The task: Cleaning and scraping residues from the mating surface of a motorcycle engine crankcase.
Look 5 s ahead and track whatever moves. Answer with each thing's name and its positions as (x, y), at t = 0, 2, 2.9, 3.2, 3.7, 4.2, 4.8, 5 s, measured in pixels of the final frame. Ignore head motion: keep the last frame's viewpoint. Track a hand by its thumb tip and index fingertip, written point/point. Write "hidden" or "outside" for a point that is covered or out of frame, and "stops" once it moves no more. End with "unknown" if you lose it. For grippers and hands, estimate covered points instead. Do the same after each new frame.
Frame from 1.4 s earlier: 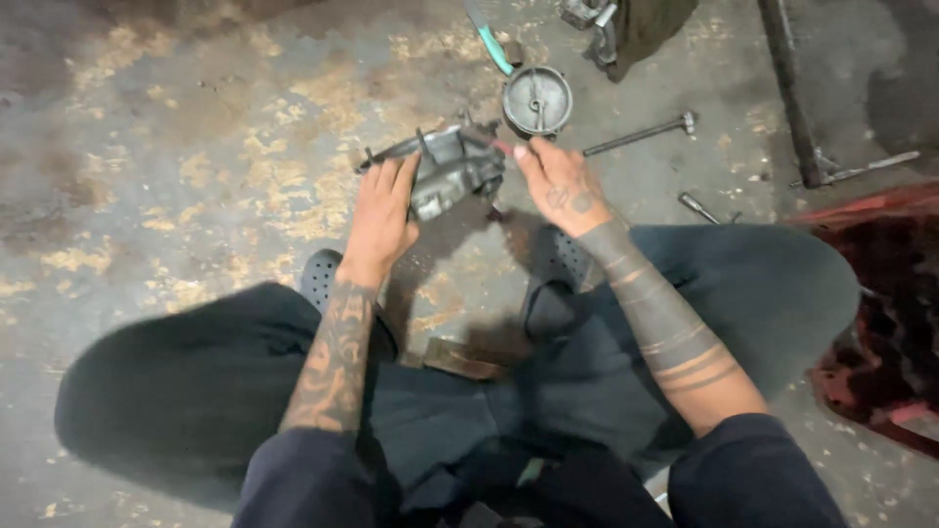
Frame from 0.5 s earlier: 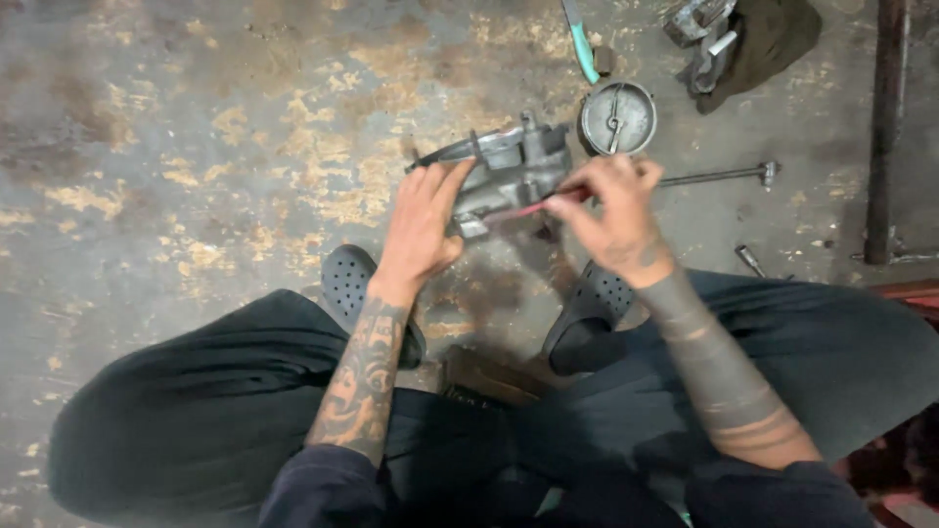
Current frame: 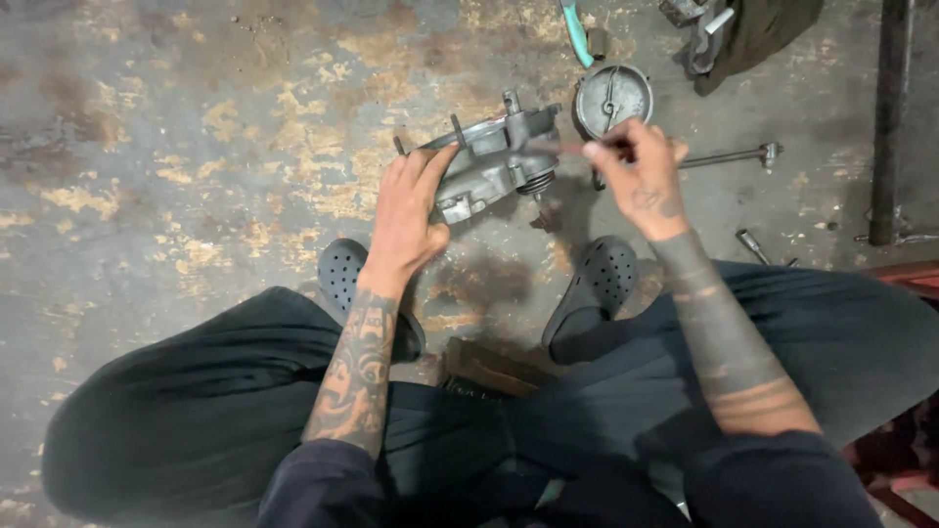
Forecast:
grey metal engine crankcase: (481, 164) (475, 152) (490, 139) (498, 142) (474, 188) (471, 187) (479, 188) (480, 192)
small red-handled wire brush: (569, 148) (524, 165) (487, 186) (509, 181) (556, 173) (539, 214) (530, 231) (559, 209)
left hand: (436, 230)/(454, 146) (425, 211)/(444, 128) (431, 204)/(451, 127) (433, 202)/(456, 128) (429, 254)/(450, 171) (463, 250)/(492, 208) (445, 265)/(472, 204) (445, 267)/(467, 203)
right hand: (572, 157)/(588, 153) (533, 191)/(526, 206) (516, 192)/(506, 208) (525, 200)/(526, 195) (577, 183)/(577, 184) (560, 204)/(566, 227) (549, 211)/(564, 228) (571, 206)/(584, 216)

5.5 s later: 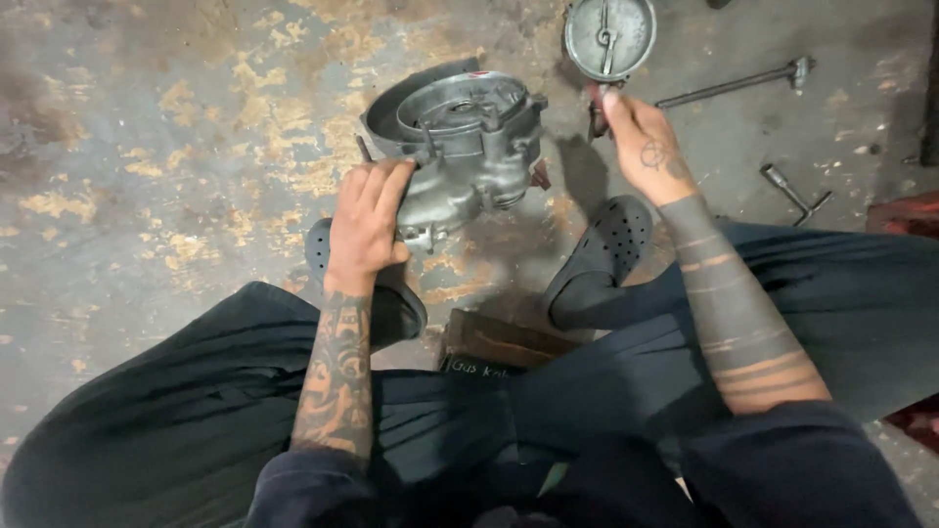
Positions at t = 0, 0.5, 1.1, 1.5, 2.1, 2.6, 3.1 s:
small red-handled wire brush: (603, 91) (551, 84) (541, 132) (540, 130) (535, 133) (532, 131) (539, 123)
left hand: (417, 264)/(411, 160) (440, 241)/(432, 174) (427, 244)/(439, 220) (436, 245)/(448, 228) (437, 246)/(448, 227) (445, 263)/(444, 226) (415, 221)/(420, 195)
right hand: (604, 103)/(607, 118) (554, 108)/(544, 120) (540, 160)/(543, 152) (546, 162)/(543, 147) (535, 166)/(539, 153) (531, 162)/(537, 151) (538, 153)/(549, 151)

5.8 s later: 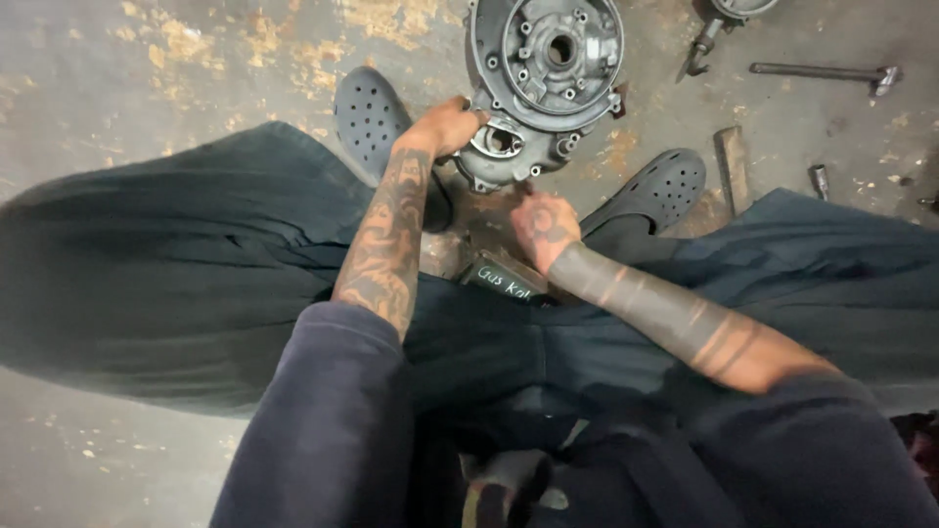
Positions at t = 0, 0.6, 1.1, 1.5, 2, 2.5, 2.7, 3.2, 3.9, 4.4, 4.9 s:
grey metal engine crankcase: (543, 78) (547, 75) (547, 70) (542, 81) (541, 86) (537, 86) (532, 86) (528, 89) (530, 94) (530, 97) (546, 96)
small red-handled wire brush: (525, 191) (520, 157) (501, 158) (490, 163) (489, 158) (485, 158) (478, 164) (474, 168) (486, 169) (482, 173) (546, 113)
left hand: (480, 118)/(463, 110) (487, 123)/(468, 116) (483, 104)/(469, 124) (494, 93)/(463, 130) (464, 97)/(453, 116) (458, 130)/(460, 135) (444, 140)/(456, 129) (444, 143)/(454, 133) (433, 136)/(455, 139) (436, 131)/(435, 138) (444, 141)/(453, 129)
right hand: (534, 218)/(531, 222) (532, 193)/(541, 190) (523, 185)/(525, 182) (534, 167)/(531, 163) (507, 184)/(506, 169) (485, 168)/(501, 182) (495, 178)/(486, 166) (489, 186)/(485, 181) (489, 174)/(497, 179) (492, 171)/(495, 174) (574, 121)/(558, 112)

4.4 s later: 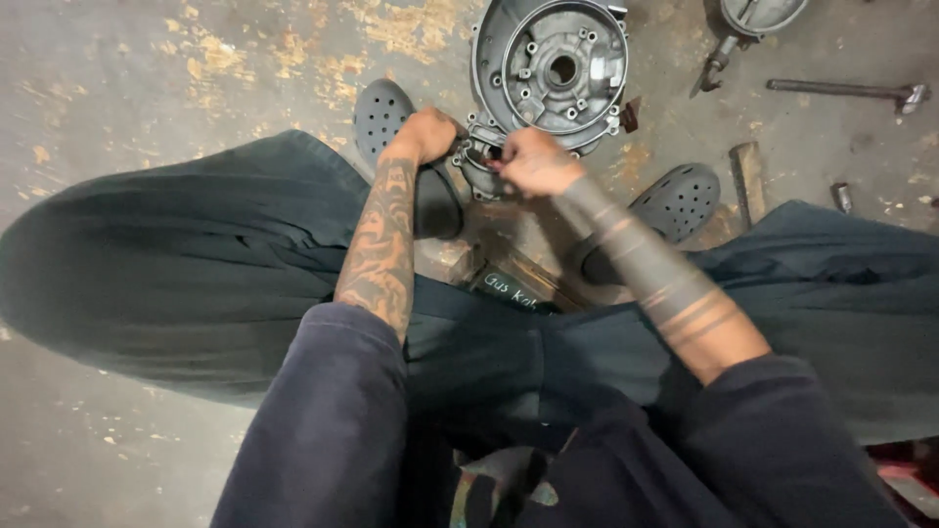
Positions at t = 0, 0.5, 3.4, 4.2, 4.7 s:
small red-handled wire brush: (493, 164) (556, 103) (507, 146) (501, 148) (493, 155)
left hand: (451, 124)/(450, 132) (458, 134)/(467, 123) (481, 159)/(466, 115) (477, 161)/(460, 117) (471, 163)/(459, 120)
right hand: (503, 162)/(506, 165) (583, 111)/(568, 102) (525, 158)/(529, 165) (516, 176)/(513, 175) (505, 175)/(509, 177)

